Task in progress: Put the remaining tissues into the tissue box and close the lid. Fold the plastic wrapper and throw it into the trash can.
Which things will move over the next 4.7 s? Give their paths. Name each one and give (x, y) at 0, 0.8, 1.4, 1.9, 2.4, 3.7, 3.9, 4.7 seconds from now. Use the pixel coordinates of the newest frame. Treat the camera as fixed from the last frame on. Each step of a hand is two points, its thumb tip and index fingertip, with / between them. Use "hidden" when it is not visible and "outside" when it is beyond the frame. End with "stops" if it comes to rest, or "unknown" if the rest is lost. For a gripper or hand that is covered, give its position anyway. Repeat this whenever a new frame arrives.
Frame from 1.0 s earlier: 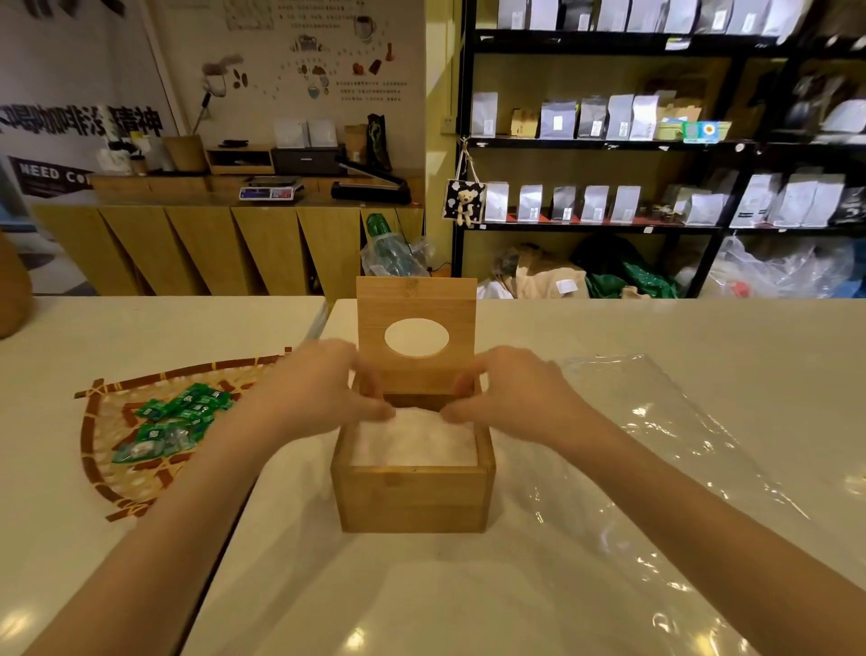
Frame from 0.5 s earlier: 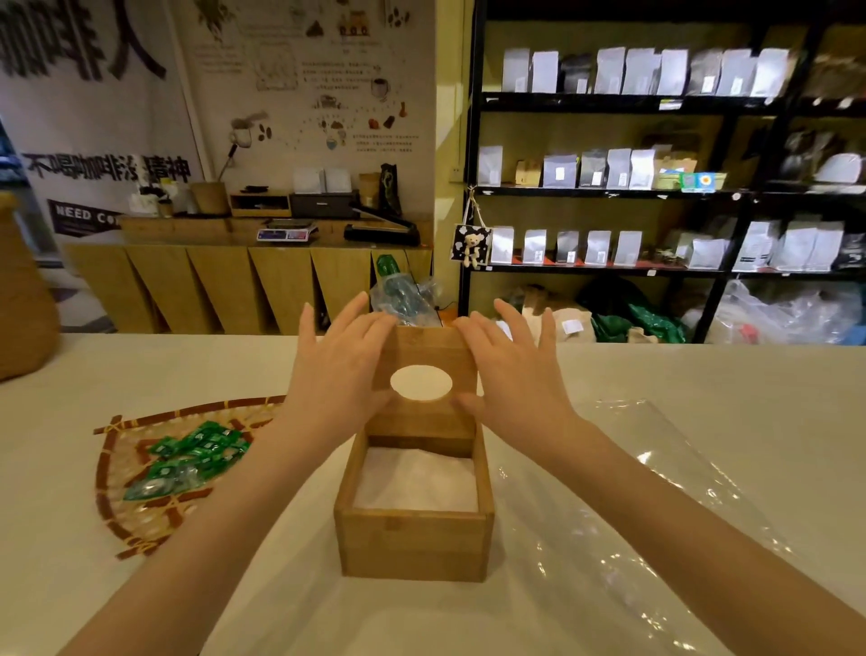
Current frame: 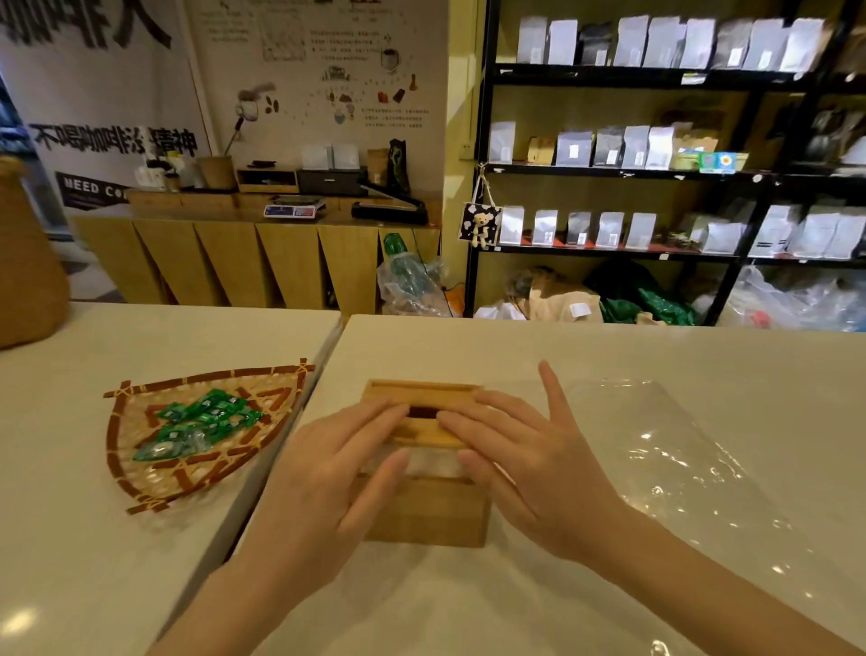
clear plastic wrapper: (670, 500) (670, 500) (670, 500) (712, 551) (780, 553) (763, 456) (757, 455) (817, 488)
left hand: (406, 447)/(413, 404) (590, 546)/(578, 508) (590, 525)/(536, 478) (610, 504)/(573, 437) (624, 425)/(603, 380) (667, 374)/(665, 349) (653, 374)/(666, 356) (647, 386)/(682, 413)
right hand: (463, 440)/(439, 416) (610, 462)/(599, 410) (743, 515)/(760, 509) (804, 499)/(802, 455) outside (813, 392)/(782, 380) (809, 405)/(782, 388) outside/(811, 422)

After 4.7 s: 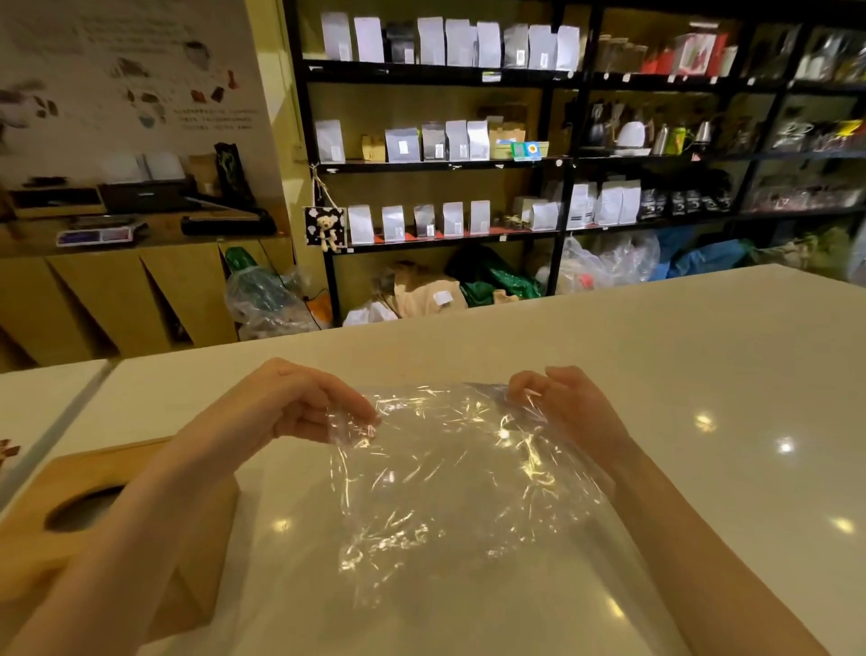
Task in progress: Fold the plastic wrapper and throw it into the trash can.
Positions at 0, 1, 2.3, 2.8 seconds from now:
clear plastic wrapper: (457, 473) outside outside outside
left hand: (337, 399)/(378, 418) outside outside outside
right hand: (539, 391)/(508, 392) outside outside outside

